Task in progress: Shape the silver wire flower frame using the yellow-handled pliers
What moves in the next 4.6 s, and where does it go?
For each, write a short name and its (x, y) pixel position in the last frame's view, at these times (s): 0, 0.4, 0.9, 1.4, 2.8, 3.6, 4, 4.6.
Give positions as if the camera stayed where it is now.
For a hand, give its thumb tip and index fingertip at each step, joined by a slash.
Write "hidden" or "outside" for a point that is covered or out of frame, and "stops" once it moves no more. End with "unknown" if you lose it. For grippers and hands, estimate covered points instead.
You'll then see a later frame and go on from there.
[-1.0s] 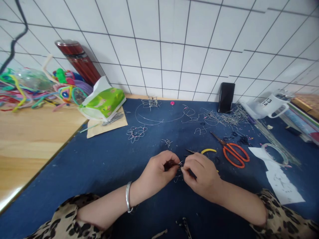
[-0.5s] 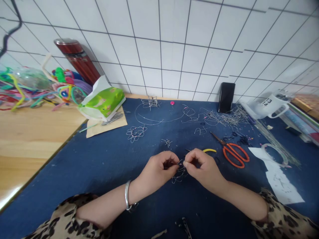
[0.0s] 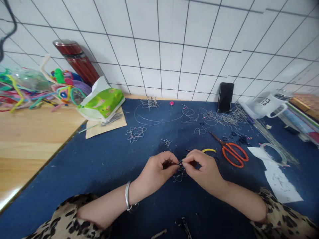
silver wire flower frame: (179, 172) (180, 170) (178, 168) (178, 168) (178, 174) (175, 162) stops
yellow-handled pliers: (204, 152) (204, 152) (204, 152) (204, 152) (204, 152) (198, 154) (202, 156) (193, 148)
left hand: (177, 165)/(178, 166) (178, 165)/(178, 165) (176, 163)/(175, 164) (176, 164)/(180, 162) (180, 164)/(179, 167) (172, 153)/(173, 155) (173, 154)/(174, 157) (173, 157)/(175, 159)
right hand: (187, 164)/(184, 165) (189, 163)/(184, 164) (187, 161)/(183, 163) (185, 159)/(183, 162) (181, 157)/(181, 158) (204, 162)/(199, 151) (200, 165)/(200, 154) (195, 155)/(194, 146)

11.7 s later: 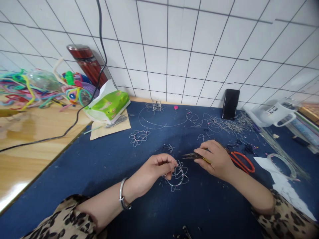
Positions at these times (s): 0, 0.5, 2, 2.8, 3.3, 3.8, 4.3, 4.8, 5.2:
silver wire flower frame: (177, 175) (178, 175) (178, 180) (178, 180) (177, 178) (179, 179) (177, 179) (177, 181) (176, 182)
left hand: (175, 165)/(177, 166) (176, 165)/(178, 167) (178, 169)/(180, 169) (178, 168)/(179, 167) (177, 164)/(178, 164) (179, 168)/(181, 167) stops
right hand: (198, 160)/(195, 151) (195, 160)/(193, 155) (185, 166)/(184, 168) (183, 166)/(183, 167) (183, 166)/(184, 169) (183, 166)/(184, 166) (183, 168)/(184, 169) stops

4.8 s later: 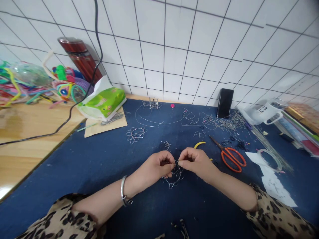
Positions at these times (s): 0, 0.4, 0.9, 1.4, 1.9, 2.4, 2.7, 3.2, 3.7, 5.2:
silver wire flower frame: (174, 175) (174, 176) (173, 174) (175, 174) (175, 175) (174, 176) (174, 175) (174, 173) (172, 162) (172, 164)
yellow-handled pliers: (197, 147) (197, 147) (197, 147) (197, 147) (197, 147) (197, 147) (197, 147) (197, 147) (194, 151) (193, 157)
left hand: (176, 166)/(175, 165) (176, 165)/(176, 167) (176, 164)/(175, 165) (174, 166)/(174, 164) (174, 164)/(177, 166) (171, 164)/(175, 166) (169, 164)/(174, 164) (170, 161)/(173, 163) (166, 155)/(168, 157) (169, 157)/(171, 159)
right hand: (181, 163)/(182, 162) (180, 164)/(180, 164) (182, 165)/(180, 166) (183, 164)/(181, 168) (184, 164)/(181, 167) (182, 165)/(181, 167) (182, 165)/(180, 167) (185, 168)/(182, 161) (198, 156)/(191, 147) (190, 167)/(191, 154)

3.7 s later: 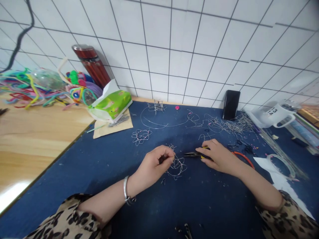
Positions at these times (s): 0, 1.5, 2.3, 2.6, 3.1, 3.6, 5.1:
yellow-handled pliers: (200, 155) (199, 162) stops
right hand: (203, 160)/(196, 150) (195, 171)/(196, 158) (195, 169)/(196, 160) stops

